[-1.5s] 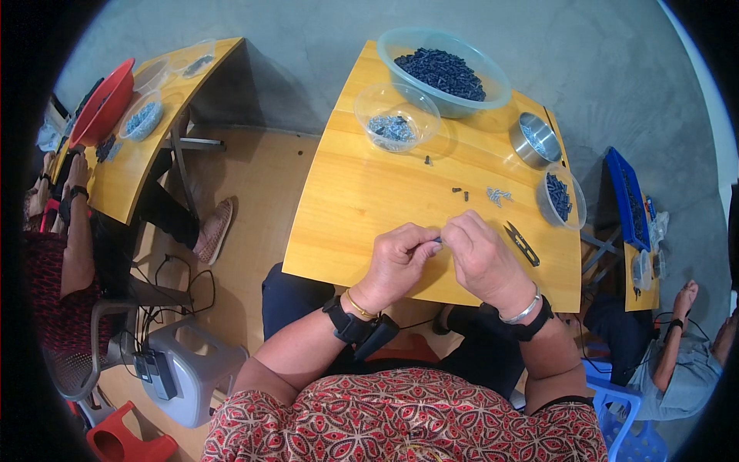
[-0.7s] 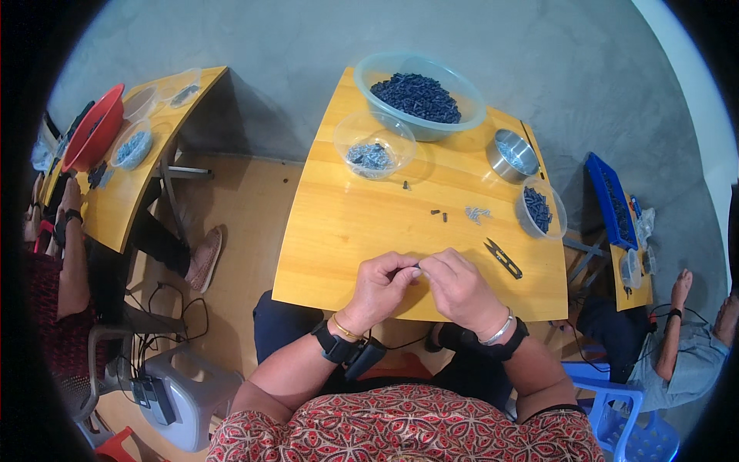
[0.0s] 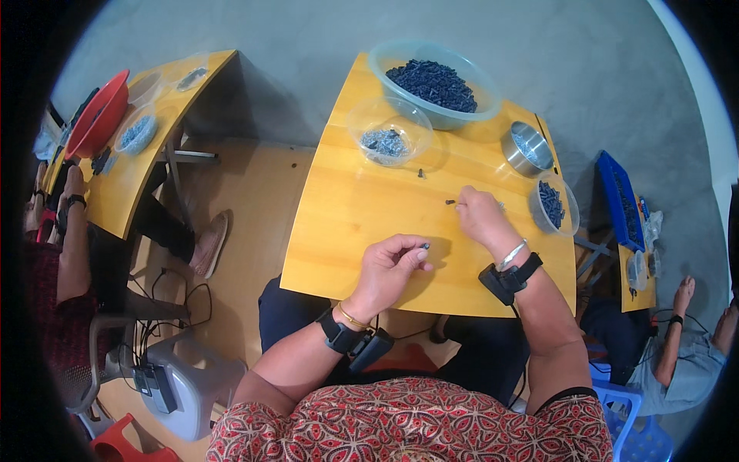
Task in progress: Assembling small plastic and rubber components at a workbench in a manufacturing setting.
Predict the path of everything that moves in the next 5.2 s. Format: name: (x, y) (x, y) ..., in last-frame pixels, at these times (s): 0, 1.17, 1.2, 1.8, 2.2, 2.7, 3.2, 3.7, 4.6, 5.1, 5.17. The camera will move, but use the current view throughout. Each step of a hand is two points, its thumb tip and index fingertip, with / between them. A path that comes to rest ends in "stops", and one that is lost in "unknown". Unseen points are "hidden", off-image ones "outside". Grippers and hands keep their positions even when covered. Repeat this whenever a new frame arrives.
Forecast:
dark blue plastic sleeve: (425, 246) (427, 245) (426, 245) (432, 254) (433, 256) (433, 257) (436, 263) (436, 259) (451, 283) (437, 276) (435, 276)
small black rubber plug: (457, 207) (438, 245) (437, 246) (443, 255) (442, 256) (442, 258) (441, 264) hidden hidden hidden hidden
left hand: (420, 255)/(425, 247) (420, 255)/(426, 243) (420, 254)/(426, 243) (426, 259)/(437, 252) (428, 261)/(438, 256) (427, 262)/(437, 258) (429, 266)/(437, 264) (430, 264)/(438, 262) (447, 290)/(454, 283) (430, 282)/(432, 279) (431, 280)/(433, 278)
right hand: (459, 207)/(462, 204) (446, 249)/(446, 243) (445, 250)/(446, 243) (447, 258)/(446, 253) (449, 259)/(447, 254) (449, 261)/(446, 256) (448, 269)/(448, 266) (459, 257)/(454, 254) (457, 292)/(459, 293) (466, 258)/(467, 257) (467, 262)/(469, 260)

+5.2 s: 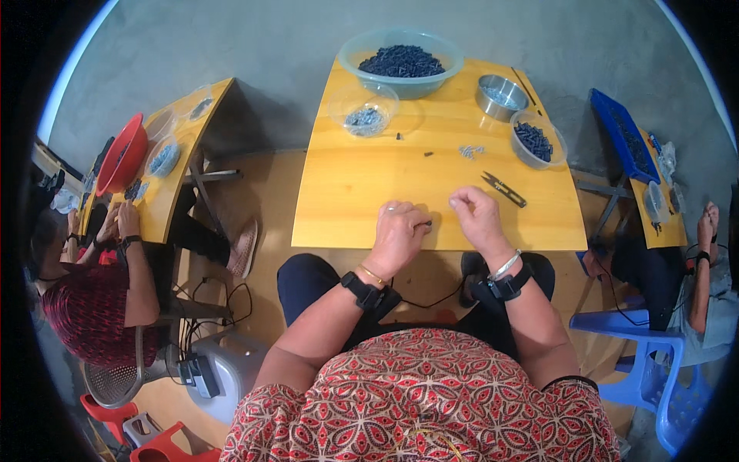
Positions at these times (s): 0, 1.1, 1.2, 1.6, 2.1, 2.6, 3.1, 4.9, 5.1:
dark blue plastic sleeve: (426, 223) hidden hidden (387, 200) (402, 213) (403, 217) (410, 223) (423, 209) (426, 211)
small black rubber plug: (428, 154) hidden hidden (438, 197) (423, 213) (422, 219) (414, 224) hidden hidden
left hand: (424, 227)/(424, 224) (374, 195)/(381, 190) (372, 194)/(380, 191) (379, 205)/(388, 196) (388, 218)/(402, 213) (390, 225)/(400, 216) (397, 228)/(407, 221) (417, 214)/(423, 207) (423, 216)/(426, 210)
right hand: (454, 205)/(455, 204) (427, 153)/(428, 153) (430, 155)/(430, 155) (444, 205)/(440, 201) (432, 218)/(428, 213) (433, 224)/(430, 218) (427, 227)/(425, 223) (433, 226)/(433, 222) (436, 221)/(435, 217)

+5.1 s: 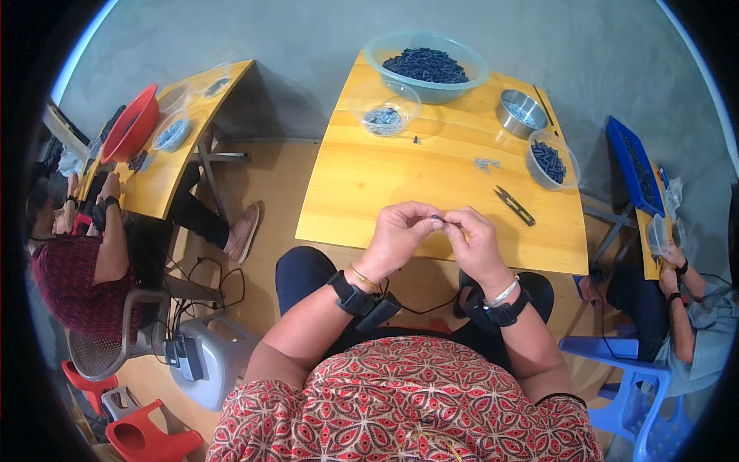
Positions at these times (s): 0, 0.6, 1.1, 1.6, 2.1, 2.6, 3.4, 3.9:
dark blue plastic sleeve: (438, 218) (438, 224) hidden hidden hidden (449, 212) (479, 271) (480, 271)
left hand: (435, 223)/(438, 217) (435, 229)/(433, 226) (440, 233)/(433, 235) (445, 233)/(441, 233) (444, 232)/(440, 234) (448, 217)/(447, 226) (460, 281)/(466, 278) (463, 281)/(468, 279)
right hand: (447, 229)/(447, 225) (454, 199)/(451, 195) (446, 196)/(441, 194) (451, 199)/(448, 198) (448, 199)/(447, 203) (460, 231)/(463, 218) (495, 276)/(491, 264) (487, 274)/(484, 267)

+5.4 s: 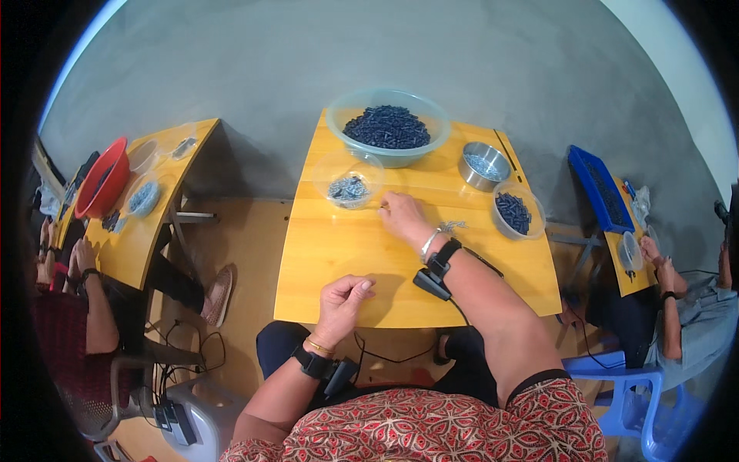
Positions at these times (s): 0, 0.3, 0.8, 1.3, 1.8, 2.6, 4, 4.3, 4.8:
small dark plug with pale tip: (381, 207) (397, 211) (424, 218) (451, 225) stops
black thread snips: (485, 262) (485, 262) (482, 262) (480, 261) (454, 269) (490, 243) hidden hidden hidden
handful of dark blue plastic sleeves: hidden hidden hidden hidden hidden hidden (394, 146) (400, 135) (403, 129)
left hand: (367, 286)/(372, 286) (363, 284)/(369, 284) (362, 281)/(368, 281) (361, 276)/(366, 277) (363, 274)/(367, 275) (365, 276)/(370, 276) (392, 290)/(395, 288) stops
right hand: (380, 213)/(384, 209) (388, 219)/(391, 216) (442, 228)/(444, 222) (486, 269)/(487, 260) (466, 281)/(466, 277) (495, 256)/(500, 252) (394, 163)/(388, 147) (393, 142)/(396, 139) (392, 135)/(395, 136)

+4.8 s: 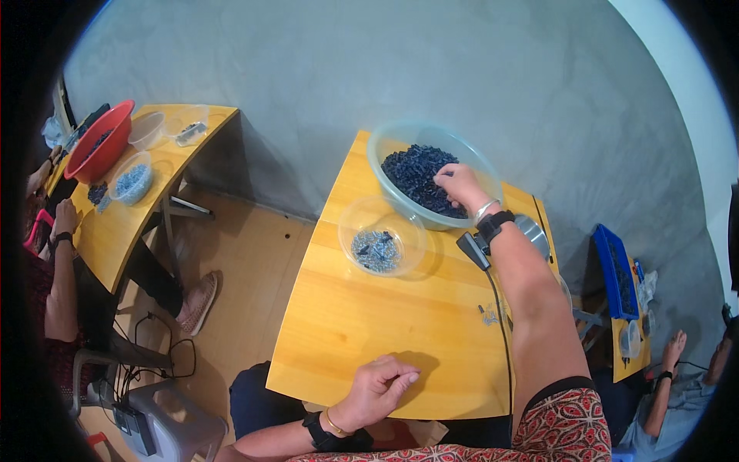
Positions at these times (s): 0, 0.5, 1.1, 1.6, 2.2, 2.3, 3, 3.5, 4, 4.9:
handful of dark blue plastic sleeves: (447, 179) (467, 183) (447, 305) (427, 320) (431, 322) (431, 322) (424, 291) (428, 270) (439, 294) (439, 294)
left hand: (414, 379)/(414, 377) (413, 375)/(410, 358) (426, 356)/(395, 303) (428, 350)/(411, 298) (434, 350)/(407, 295) (435, 350)/(407, 295) (418, 328)/(407, 281) (423, 313)/(415, 267) (424, 340)/(394, 281) (417, 387)/(405, 346)
right hand: (434, 182)/(436, 184) (457, 161)/(456, 163) (433, 293)/(431, 293) (416, 305)/(417, 301) (464, 291)/(449, 275) (468, 290)/(452, 274) (422, 290)/(427, 270) (431, 274)/(435, 255) (476, 297)/(470, 282) (563, 322)/(563, 322)

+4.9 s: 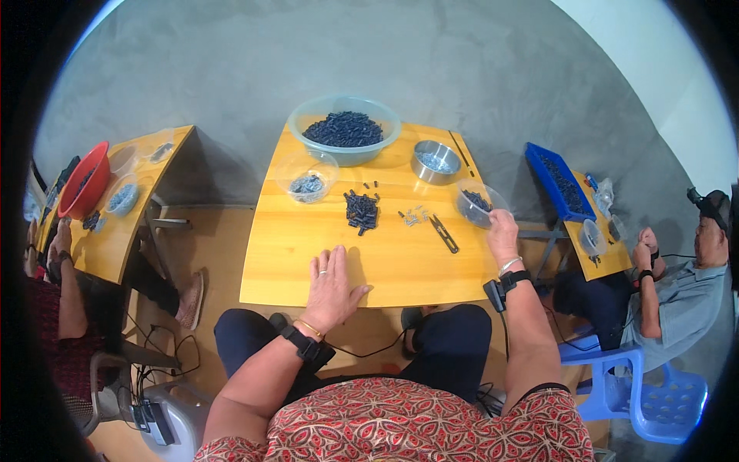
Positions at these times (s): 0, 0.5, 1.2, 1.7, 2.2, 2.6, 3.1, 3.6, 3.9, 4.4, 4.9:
clear plastic tub of dark blue parts: (482, 204) (491, 207) (451, 201) stops
dark blue plastic sleeve: (360, 232) (360, 232) (360, 232) (360, 232) (360, 232) (355, 237) (348, 244) (341, 251) (344, 251) stops
left hand: (362, 290)/(338, 250) (361, 289)/(338, 252) (342, 240)/(344, 234) (318, 238)/(330, 233) (332, 245)/(337, 240) (339, 248)/(345, 244) (347, 251)/(355, 251) (333, 244)/(342, 244) (341, 248)/(348, 242) (347, 257)/(352, 248) (347, 259)/(350, 249)
right hand: (492, 219)/(491, 218) (501, 225)/(498, 224) (462, 222)/(460, 218) (456, 263)/(458, 257) (371, 238)/(368, 233) (371, 242)/(371, 239) (351, 258)/(350, 251) (432, 227)/(437, 225) (430, 225)/(434, 224) (368, 241)/(370, 235) (364, 247)/(357, 244)

